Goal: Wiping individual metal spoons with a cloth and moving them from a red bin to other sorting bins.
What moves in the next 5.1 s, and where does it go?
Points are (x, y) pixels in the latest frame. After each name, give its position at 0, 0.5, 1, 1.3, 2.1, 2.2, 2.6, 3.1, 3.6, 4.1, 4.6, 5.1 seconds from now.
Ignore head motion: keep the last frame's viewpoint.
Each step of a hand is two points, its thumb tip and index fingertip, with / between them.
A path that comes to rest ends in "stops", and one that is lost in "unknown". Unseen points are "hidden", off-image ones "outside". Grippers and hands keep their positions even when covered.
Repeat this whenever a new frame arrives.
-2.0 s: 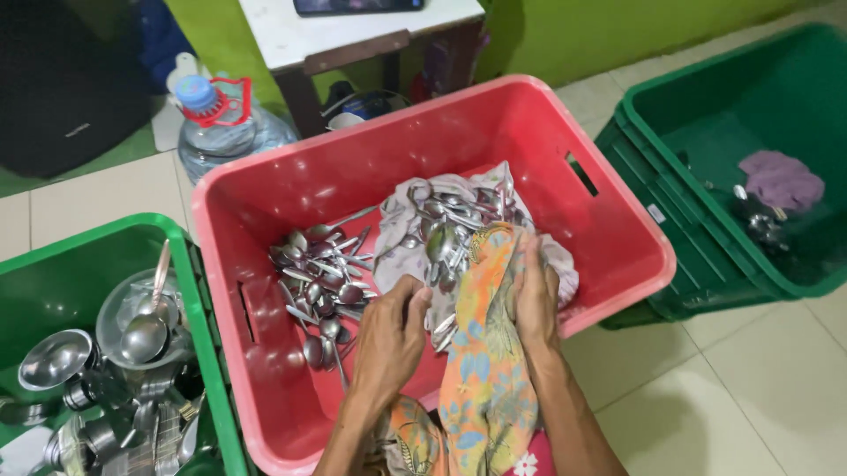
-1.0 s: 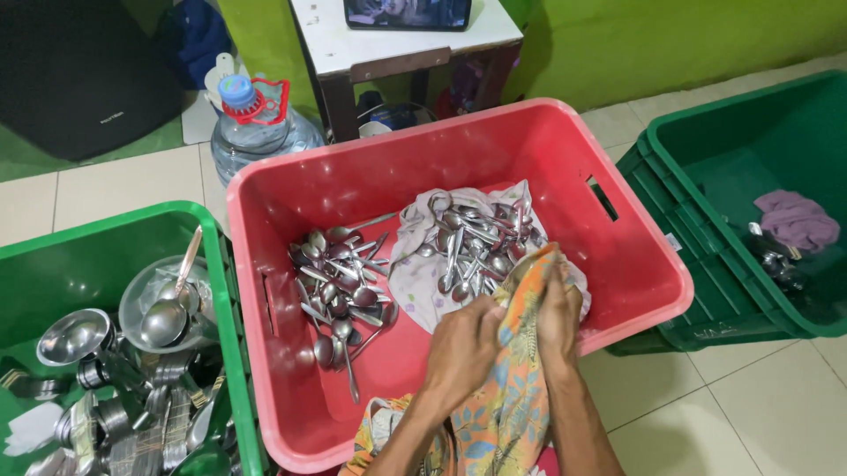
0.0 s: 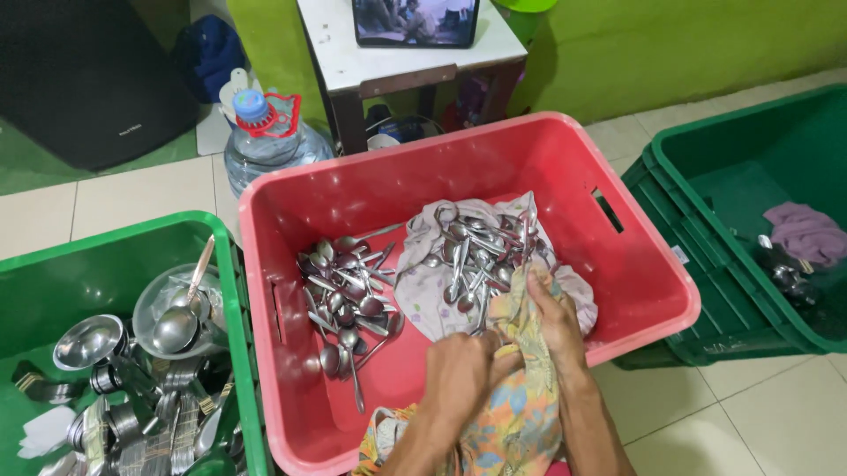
orange floral cloth: (519, 390) (496, 403) (497, 406) (490, 396) (493, 395) (488, 399) (493, 408) (492, 395) (497, 405) (496, 394) (487, 412) (491, 409)
metal spoon: (500, 338) (453, 290) (433, 278) (446, 288) (440, 263) (453, 277) (470, 301) (461, 301) (466, 263) (414, 278) (436, 280) (401, 288)
left hand: (516, 361)/(493, 354) (457, 282)/(456, 292) (409, 252)/(421, 260) (434, 273)/(448, 276) (427, 273)/(441, 280) (439, 292)/(460, 285) (458, 313)/(480, 302) (455, 310)/(470, 305) (478, 277)/(466, 277) (399, 254)/(400, 256) (448, 282)/(419, 256) (374, 254)/(383, 251)
right hand: (535, 280)/(516, 281) (468, 319)/(461, 322) (472, 314)/(466, 315) (470, 312)/(478, 314) (483, 306)/(486, 303) (468, 315)/(470, 316) (474, 300)/(481, 296) (486, 280)/(492, 276) (470, 308)/(467, 325) (478, 297)/(482, 300) (457, 314)/(468, 342) (460, 306)/(466, 331)

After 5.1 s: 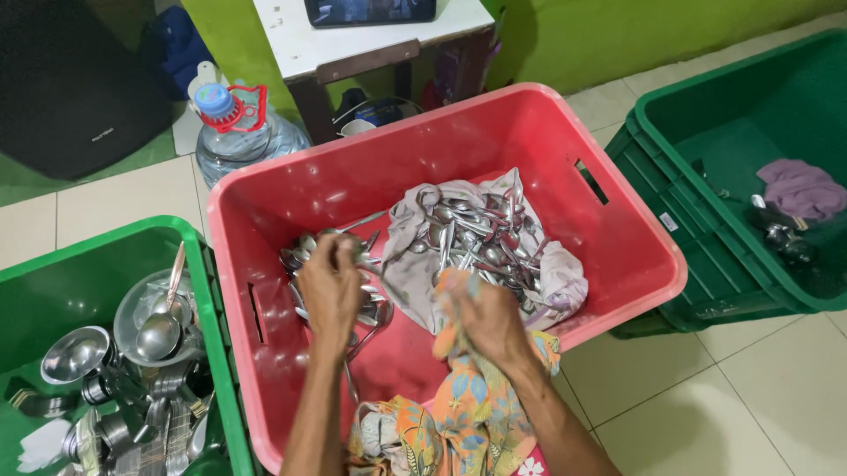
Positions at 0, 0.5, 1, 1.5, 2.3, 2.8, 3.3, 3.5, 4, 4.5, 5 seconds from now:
orange floral cloth: (476, 390) (482, 366) (494, 338) (492, 329) (487, 324) (485, 321) (483, 315) (481, 318) (466, 373) (468, 368) (474, 361)
metal spoon: hidden hidden hidden hidden hidden hidden (440, 212) (436, 184) (480, 237) (442, 266) (433, 259)
left hand: (348, 242)/(358, 239) (309, 284)/(303, 285) (407, 257)/(404, 258) (397, 243)/(393, 229) (405, 249)/(407, 243) (424, 219)/(420, 217) (434, 191)/(427, 192) (387, 182)/(376, 177) (409, 273)/(417, 269) (415, 278)/(424, 272) (396, 277)/(403, 268)
right hand: (440, 289)/(449, 314) (505, 248)/(494, 279) (546, 243)/(530, 253) (539, 255)/(525, 257) (531, 254)/(518, 255) (529, 255)/(515, 266) (523, 253)/(508, 251) (527, 259)/(523, 245) (446, 285)/(451, 287) (467, 265)/(475, 273) (487, 247)/(482, 245)

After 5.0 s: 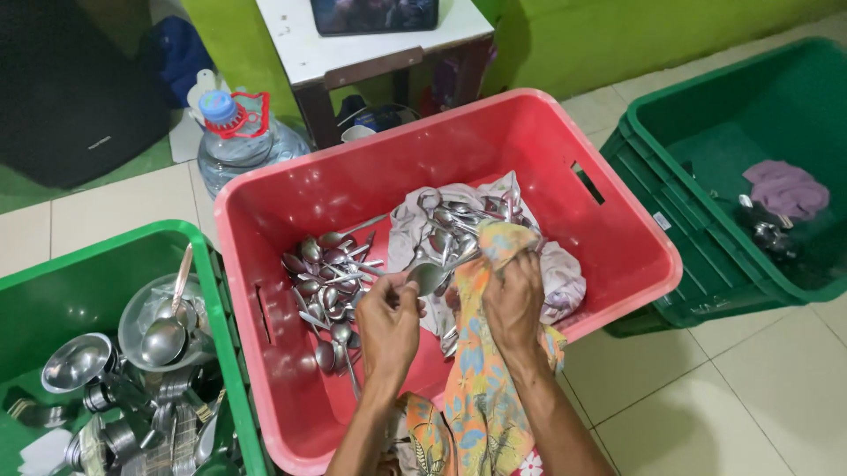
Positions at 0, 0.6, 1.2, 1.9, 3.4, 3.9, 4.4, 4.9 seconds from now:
orange floral cloth: (482, 370) (487, 375) (491, 375) (501, 363) (508, 377) (485, 393) (488, 400) (496, 375)
metal spoon: (443, 271) (509, 270) (504, 270) (467, 307) (519, 264) (462, 266) (406, 278) (480, 306)
left hand: (409, 288)/(415, 279) (448, 293)/(448, 298) (458, 315)/(456, 319) (453, 315)/(476, 337) (504, 344)/(483, 319) (461, 288)/(434, 255) (394, 251)/(400, 255) (456, 332)/(463, 351)
right hand: (494, 261)/(489, 259) (482, 287)/(486, 287) (488, 274)/(492, 284) (544, 257)/(532, 251) (532, 257)/(513, 270) (457, 293)/(464, 297) (436, 323)/(441, 327) (532, 252)/(528, 248)

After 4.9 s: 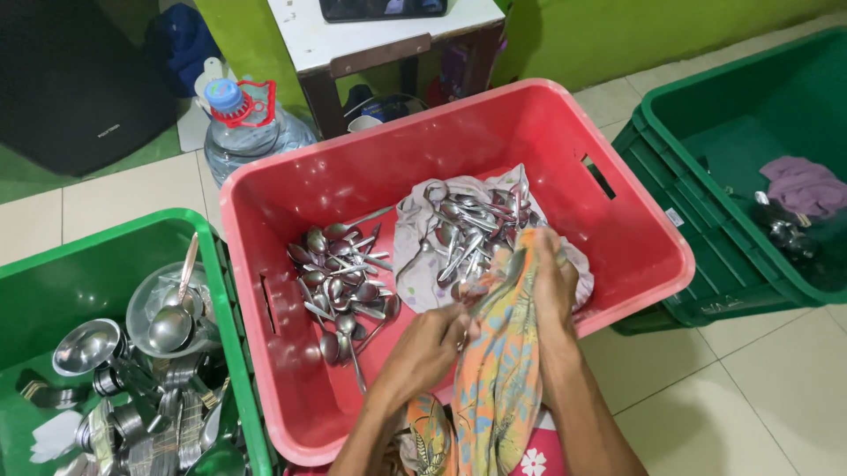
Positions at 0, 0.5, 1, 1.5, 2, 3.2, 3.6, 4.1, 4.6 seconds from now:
orange floral cloth: (503, 364) (506, 370) (498, 374) (495, 388) (495, 380) (488, 388) (526, 351) (491, 382) (488, 379)
metal spoon: (487, 294) (502, 278) (493, 269) (465, 290) (476, 242) hidden hidden hidden hidden
metal spoon: hidden hidden hidden hidden hidden hidden hidden (465, 215) (465, 191)
left hand: (462, 320)/(469, 340) (481, 315)/(482, 334) (474, 303)/(466, 311) (463, 307)/(465, 314) (471, 296)/(476, 317) (404, 251)/(398, 239) (442, 239)/(440, 241) (456, 201)/(454, 197) (431, 222)/(431, 225)
right hand: (541, 238)/(537, 234) (527, 251)/(519, 249) (505, 255)/(509, 243) (479, 272)/(480, 262) (489, 273)/(481, 265) (437, 351)/(466, 351) (443, 349)/(458, 348) (439, 343)/(453, 346) (449, 291)/(450, 303)

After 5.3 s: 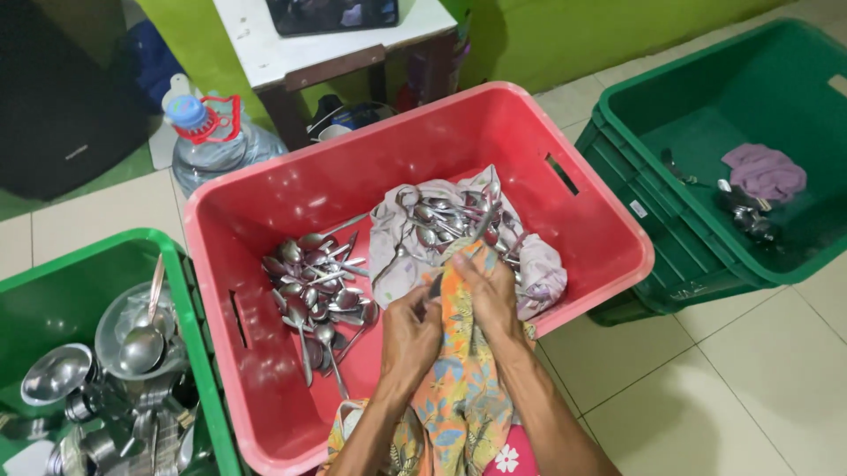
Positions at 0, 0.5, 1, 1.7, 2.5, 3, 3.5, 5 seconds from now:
orange floral cloth: (463, 373) (477, 360) (476, 358) (463, 377) (465, 385) (460, 355) (470, 375) (483, 360)
metal spoon: (470, 241) (451, 314) (447, 301) (454, 229) (435, 250) (423, 263) (449, 280) (461, 269)
left hand: (433, 304)/(440, 317) (436, 334)/(433, 351) (436, 322)/(449, 318) (436, 291)/(436, 312) (393, 283)/(393, 269) (402, 286)/(396, 293) (440, 307)/(441, 317) (449, 306)/(456, 322)
right hand: (458, 258)/(464, 275) (516, 246)/(508, 249) (497, 238)/(514, 231) (435, 275)/(441, 289) (421, 296)/(431, 294) (468, 229)/(472, 219) (461, 254)/(464, 280) (507, 240)/(501, 258)

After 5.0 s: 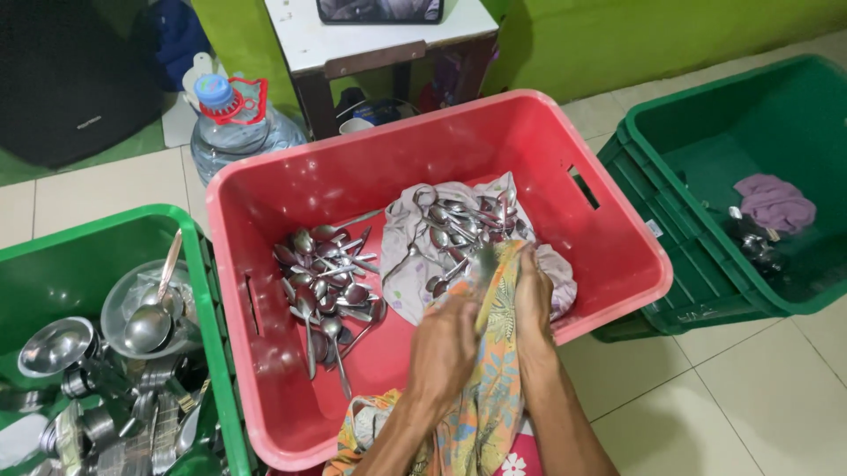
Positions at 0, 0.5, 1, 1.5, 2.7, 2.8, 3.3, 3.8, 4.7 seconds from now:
orange floral cloth: (492, 364) (480, 389) (465, 396) (466, 391) (516, 347) (518, 347) (517, 348) (507, 352) (468, 372)
metal spoon: (482, 271) (430, 257) (370, 287) hidden hidden hidden hidden hidden hidden
metal spoon: hidden hidden hidden hidden hidden hidden hidden (452, 207) (449, 267)
left hand: (472, 307)/(476, 324) (430, 257)/(411, 260) (343, 237)/(356, 254) (374, 263)/(366, 258) (443, 254)/(430, 259) (438, 254)/(434, 259) (450, 246)/(447, 260) (462, 214)/(457, 210) (444, 289)/(448, 298)
right hand: (528, 247)/(517, 263) (439, 301)/(446, 312) (422, 334)/(423, 338) (416, 346)/(445, 348) (417, 354)/(436, 356) (416, 354)/(435, 355) (418, 353)/(437, 357) (408, 356)/(431, 355) (477, 268)/(483, 243)

